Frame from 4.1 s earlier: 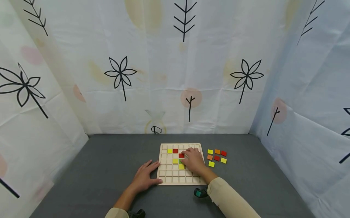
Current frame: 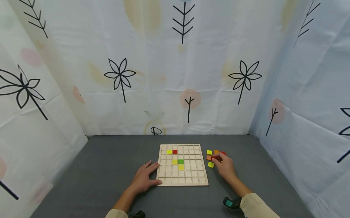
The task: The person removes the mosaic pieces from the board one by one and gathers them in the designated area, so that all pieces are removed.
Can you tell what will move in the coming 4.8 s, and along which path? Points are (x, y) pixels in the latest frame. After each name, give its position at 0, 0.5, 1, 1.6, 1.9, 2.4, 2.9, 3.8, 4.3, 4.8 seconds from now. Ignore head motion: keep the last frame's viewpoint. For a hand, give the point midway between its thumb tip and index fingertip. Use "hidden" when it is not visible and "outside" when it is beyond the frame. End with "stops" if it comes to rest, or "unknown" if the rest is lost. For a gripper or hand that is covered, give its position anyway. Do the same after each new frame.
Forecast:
red square mosaic tile: (214, 157) (220, 162) (220, 164) stops
right hand: (212, 159) (218, 165) (218, 165) (218, 165) (218, 167) (217, 165) (208, 159) (190, 158) (181, 158) (180, 161)

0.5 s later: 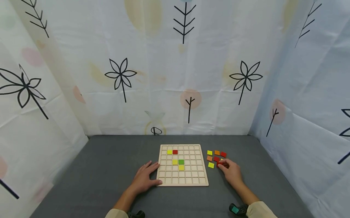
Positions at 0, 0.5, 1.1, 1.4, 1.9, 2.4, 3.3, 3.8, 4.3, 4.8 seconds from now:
right hand: (219, 165) (218, 166) (219, 166) (219, 167) (217, 166) (208, 159) (190, 158) (181, 158) (180, 161) (180, 163)

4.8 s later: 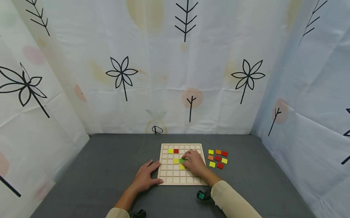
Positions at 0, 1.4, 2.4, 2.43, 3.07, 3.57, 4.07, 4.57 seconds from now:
green square mosaic tile: (182, 161) (182, 161) (186, 158) (186, 158) (196, 156) (207, 156) (215, 158) (224, 160)
right hand: (180, 162) (181, 160) (182, 159) (182, 159) (193, 158) (204, 158) (212, 159) (221, 160)

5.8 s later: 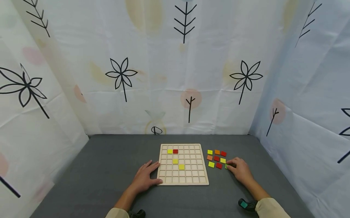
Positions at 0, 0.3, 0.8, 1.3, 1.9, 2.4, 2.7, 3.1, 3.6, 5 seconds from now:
right hand: (227, 167) (227, 165) (222, 163) (210, 161) (193, 161) (184, 164) (182, 165) (181, 168) stops

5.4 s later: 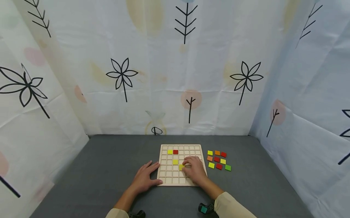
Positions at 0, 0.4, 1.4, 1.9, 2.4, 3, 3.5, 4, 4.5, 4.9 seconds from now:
yellow square mosaic tile: (182, 167) (182, 168) (189, 162) (195, 152) (201, 146) (207, 147) stops
right hand: (182, 168) (180, 168) (188, 161) (194, 152) (200, 145) (208, 146) (211, 148) (211, 148) (208, 147) (203, 148)

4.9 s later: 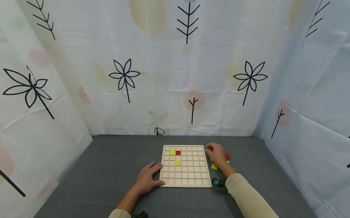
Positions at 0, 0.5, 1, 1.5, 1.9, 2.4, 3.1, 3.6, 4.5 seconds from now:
red square mosaic tile: (178, 153) (178, 153) (178, 153) (178, 153) (178, 153) (178, 153) (178, 152) (179, 152) (189, 150)
right hand: (206, 149) (198, 151) (190, 152) (181, 155) (178, 155) (178, 154) (178, 153) (177, 153) (187, 151)

